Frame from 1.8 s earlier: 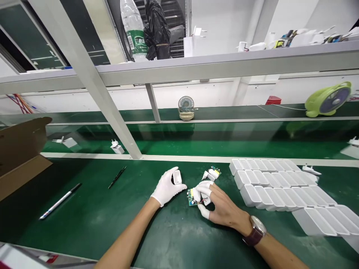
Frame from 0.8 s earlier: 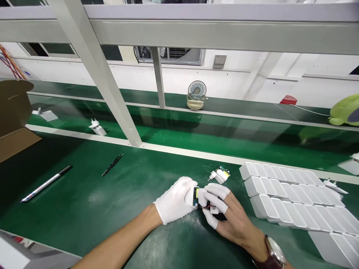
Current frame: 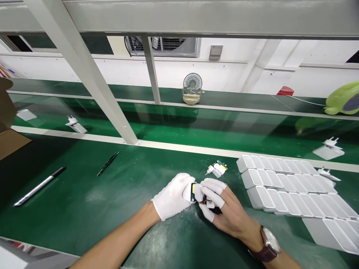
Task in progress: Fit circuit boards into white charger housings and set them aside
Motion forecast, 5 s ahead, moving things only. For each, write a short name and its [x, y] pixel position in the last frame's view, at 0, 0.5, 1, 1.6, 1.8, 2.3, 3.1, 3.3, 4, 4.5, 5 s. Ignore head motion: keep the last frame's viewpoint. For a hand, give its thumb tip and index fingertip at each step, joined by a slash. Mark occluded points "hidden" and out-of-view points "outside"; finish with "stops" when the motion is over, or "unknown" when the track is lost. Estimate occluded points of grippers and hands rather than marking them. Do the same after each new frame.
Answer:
white charger housing: [188, 192] [189, 193] [191, 192] [188, 197] [189, 197] [188, 197] [187, 199] [188, 194] [191, 194] [197, 197] [196, 196]
circuit board with plug cap: [197, 192] [191, 191] [188, 189] [187, 189] [193, 182] [188, 191] [189, 192] [193, 180] [186, 186] hidden hidden
left hand: [193, 194]/[196, 184] [195, 200]/[198, 190] [191, 198]/[192, 180] [181, 177]/[187, 172] [171, 176]/[179, 166] [185, 186]/[191, 182] [181, 186]/[188, 173] [167, 187]/[176, 164] [187, 185]/[187, 168] [199, 207]/[199, 182] [195, 204]/[197, 181]
right hand: [208, 204]/[202, 189] [207, 204]/[203, 188] [200, 205]/[192, 194] [199, 203]/[192, 193] [205, 198]/[199, 192] [197, 204]/[189, 192] [197, 203]/[190, 194] [203, 200]/[198, 193] [197, 201]/[191, 187] [202, 189]/[192, 191] [202, 189]/[193, 191]

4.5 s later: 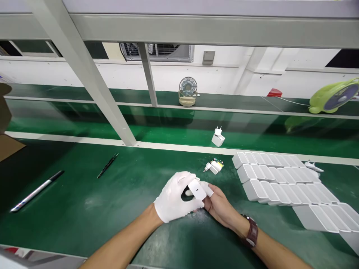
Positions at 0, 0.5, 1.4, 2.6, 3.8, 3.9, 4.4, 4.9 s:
white charger housing: [197, 190] [195, 187] [193, 162] [73, 119] stops
white charger housing: hidden hidden [331, 213] [331, 213] [194, 182] [182, 172] [175, 167] [179, 175]
circuit board with plug cap: [216, 166] [216, 166] [216, 166] [216, 166] [216, 166] [216, 166] [214, 173] [202, 175]
left hand: [199, 201]/[198, 177] [195, 198]/[196, 176] [183, 163]/[180, 158] unknown
right hand: [201, 184]/[191, 187] [201, 184]/[193, 187] [203, 195]/[198, 183] unknown

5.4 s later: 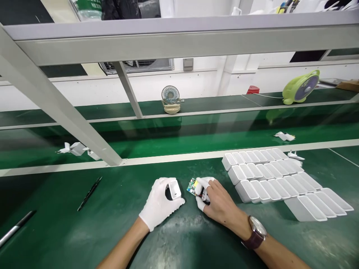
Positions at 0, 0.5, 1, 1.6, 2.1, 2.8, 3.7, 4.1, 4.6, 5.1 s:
white charger housing: [174, 189] [165, 189] [175, 197] [179, 197] [181, 199] [180, 202] [177, 202] [178, 202] [184, 204] [185, 198]
circuit board with plug cap: [195, 187] [197, 183] [200, 182] [186, 199] [186, 203] [188, 203] [191, 200] [190, 201] [186, 201] [182, 197]
left hand: [179, 199]/[176, 181] [177, 192]/[169, 172] [183, 211]/[185, 188] [181, 201]/[179, 187] [182, 201]/[182, 189] [184, 200]/[186, 195] [184, 201]/[185, 187] [184, 201]/[184, 187] [189, 202]/[188, 199] [187, 209]/[179, 181]
right hand: [202, 194]/[197, 182] [205, 193]/[197, 181] [207, 191]/[199, 181] [198, 211]/[192, 192] [197, 214]/[191, 191] [199, 214]/[190, 191] [201, 211]/[192, 191] [201, 212]/[191, 192] [197, 215]/[193, 191] [195, 209]/[189, 197]

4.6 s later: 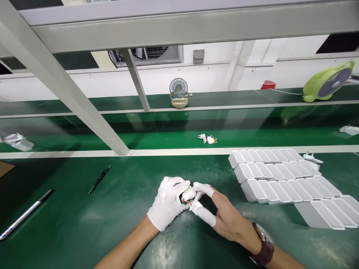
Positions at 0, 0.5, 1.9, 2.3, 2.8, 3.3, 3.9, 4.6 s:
white charger housing: [187, 197] [175, 196] [257, 220] [270, 226] [225, 229] [174, 214] [172, 206] [180, 209]
circuit board with plug cap: [189, 194] [186, 189] [182, 190] [183, 189] [186, 195] [184, 188] [182, 190] hidden
circuit board with plug cap: [211, 140] [211, 140] [192, 133] [215, 160] [213, 163] stops
left hand: [192, 194]/[191, 192] [189, 201]/[184, 174] [190, 135]/[185, 128] [205, 147]/[205, 153] [170, 164]/[176, 167] [173, 179]/[178, 168] [179, 183]/[184, 180] [195, 206]/[189, 179]
right hand: [200, 208]/[196, 184] [198, 202]/[193, 190] [191, 213]/[182, 200] [192, 211]/[182, 198] [191, 213]/[181, 205] [191, 203]/[181, 196] [190, 203]/[182, 194] [197, 188]/[191, 192]

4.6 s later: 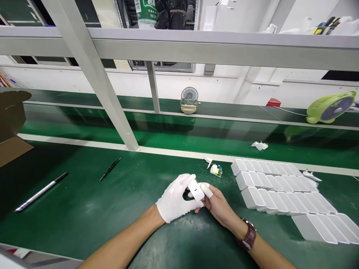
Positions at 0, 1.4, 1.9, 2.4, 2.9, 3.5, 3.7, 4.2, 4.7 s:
white charger housing: [196, 191] [203, 185] [191, 161] [182, 131] [118, 125] stops
circuit board with plug cap: hidden [190, 179] [179, 158] hidden hidden hidden hidden hidden hidden
circuit board with plug cap: [261, 146] [261, 146] [261, 146] [261, 146] [245, 134] [234, 170] [213, 175] [220, 183] [217, 182]
white charger housing: [348, 226] [348, 226] [348, 226] [348, 226] [348, 226] [348, 226] [348, 226] [348, 226] [341, 212]
left hand: [198, 203]/[196, 177] [198, 188]/[191, 178] [187, 161]/[181, 160] [189, 139]/[184, 137] [212, 140]/[211, 138] [206, 161]/[198, 165] [198, 169]/[195, 158] [210, 182]/[216, 174] [201, 186]/[201, 171]

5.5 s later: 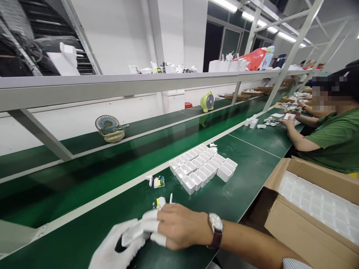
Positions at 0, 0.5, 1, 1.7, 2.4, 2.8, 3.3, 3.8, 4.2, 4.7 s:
circuit board with plug cap: [160, 203] [158, 216] [159, 219] [153, 214] [146, 223] [142, 232] stops
white charger housing: [134, 234] [128, 228] [135, 233] [131, 235] [141, 234] [142, 239] [144, 241] stops
right hand: [159, 239]/[155, 230] [162, 225]/[166, 215] [170, 221]/[155, 208] [163, 216]/[151, 205] [159, 228]/[148, 213] [160, 235]/[146, 219] [159, 237]/[144, 220] [159, 237]/[143, 221] [158, 237]/[143, 222] [157, 239]/[142, 224]

